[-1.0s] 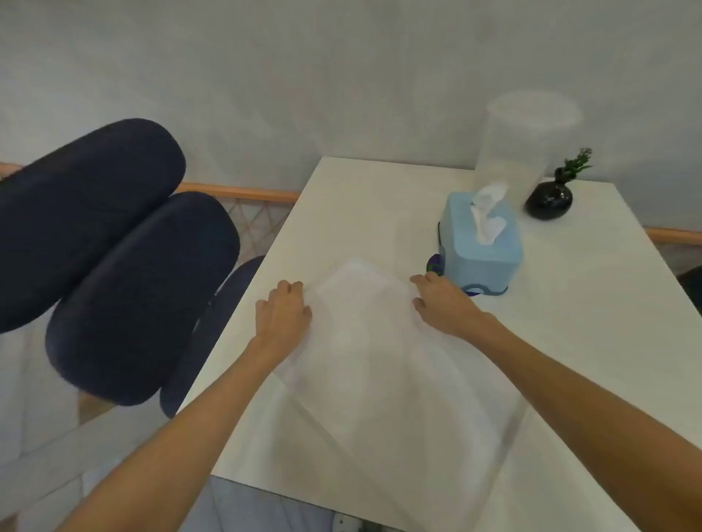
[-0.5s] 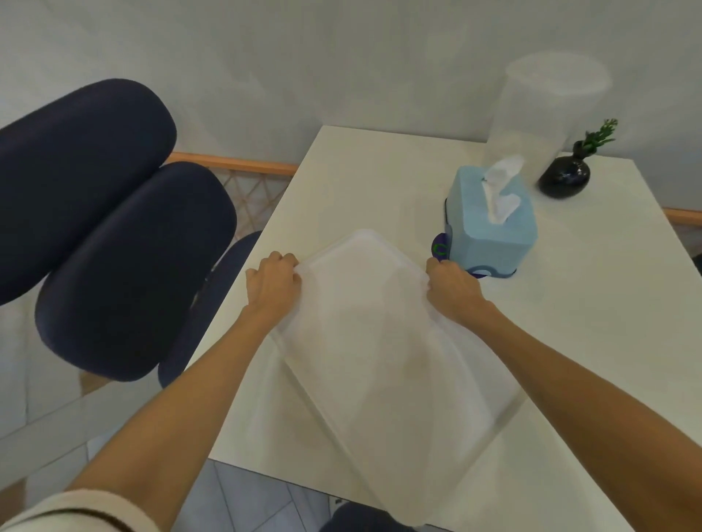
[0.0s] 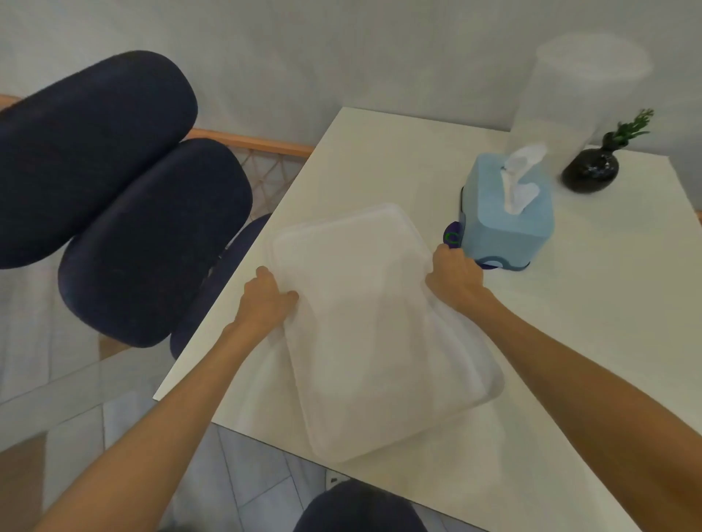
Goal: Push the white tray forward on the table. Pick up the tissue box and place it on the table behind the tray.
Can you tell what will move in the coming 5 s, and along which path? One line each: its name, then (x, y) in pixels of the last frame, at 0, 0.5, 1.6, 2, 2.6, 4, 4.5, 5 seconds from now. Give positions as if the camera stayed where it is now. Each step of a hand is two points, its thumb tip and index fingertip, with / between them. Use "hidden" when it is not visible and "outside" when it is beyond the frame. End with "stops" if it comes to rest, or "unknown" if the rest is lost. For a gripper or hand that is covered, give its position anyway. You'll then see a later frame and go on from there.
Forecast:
white plastic tray: (371, 327) (354, 287) (346, 234) (346, 228) stops
light blue tissue box: (506, 212) (506, 212) (506, 212) (506, 212) (503, 210) (433, 120) (377, 107) (375, 120)
left hand: (291, 293)/(272, 284) (274, 241)/(276, 238) (293, 189)/(297, 189) (385, 163)/(387, 152) (487, 144)/(493, 174) (397, 86)/(392, 100) (344, 87)/(342, 101) (340, 99)/(342, 114)
right hand: (442, 271)/(444, 260) (430, 258)/(433, 252) (421, 229)/(422, 230) (497, 188)/(501, 177) (505, 221)/(515, 236) (499, 91)/(481, 104) (417, 85)/(413, 99) (410, 99)/(407, 111)

